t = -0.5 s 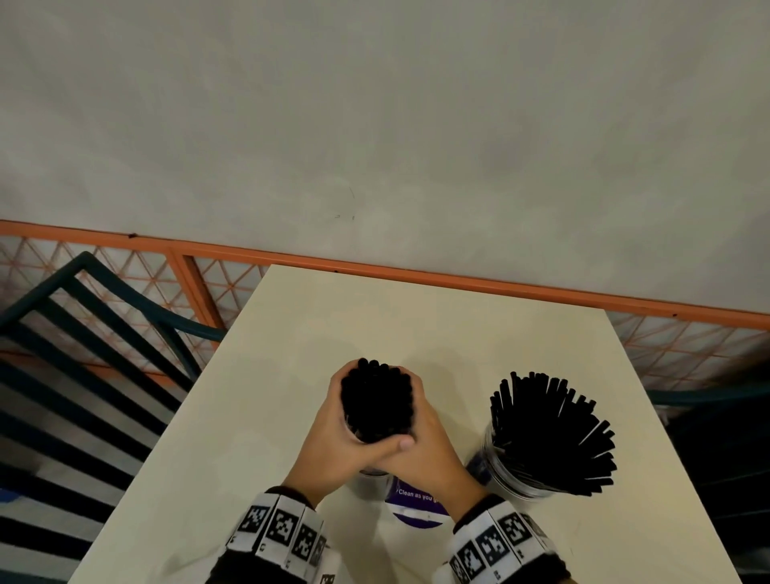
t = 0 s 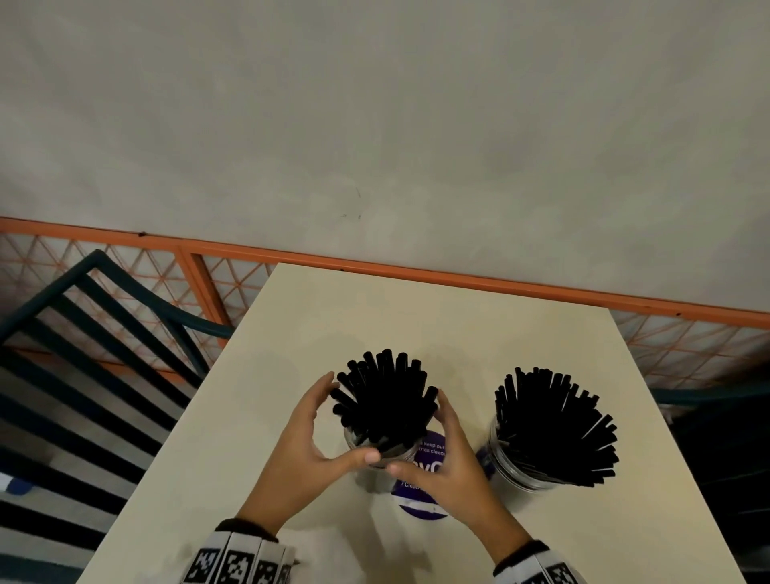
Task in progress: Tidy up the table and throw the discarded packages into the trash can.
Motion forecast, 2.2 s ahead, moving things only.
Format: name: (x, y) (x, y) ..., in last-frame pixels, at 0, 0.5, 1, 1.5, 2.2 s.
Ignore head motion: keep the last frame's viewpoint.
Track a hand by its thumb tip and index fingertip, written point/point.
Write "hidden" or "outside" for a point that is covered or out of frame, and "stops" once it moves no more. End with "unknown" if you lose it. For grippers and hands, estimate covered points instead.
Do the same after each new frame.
white printed plastic package: (325, 561) (325, 561) outside outside outside
left hand: (378, 462)/(336, 368) outside/(244, 574) outside outside outside
right hand: (386, 472)/(432, 385) outside outside outside outside

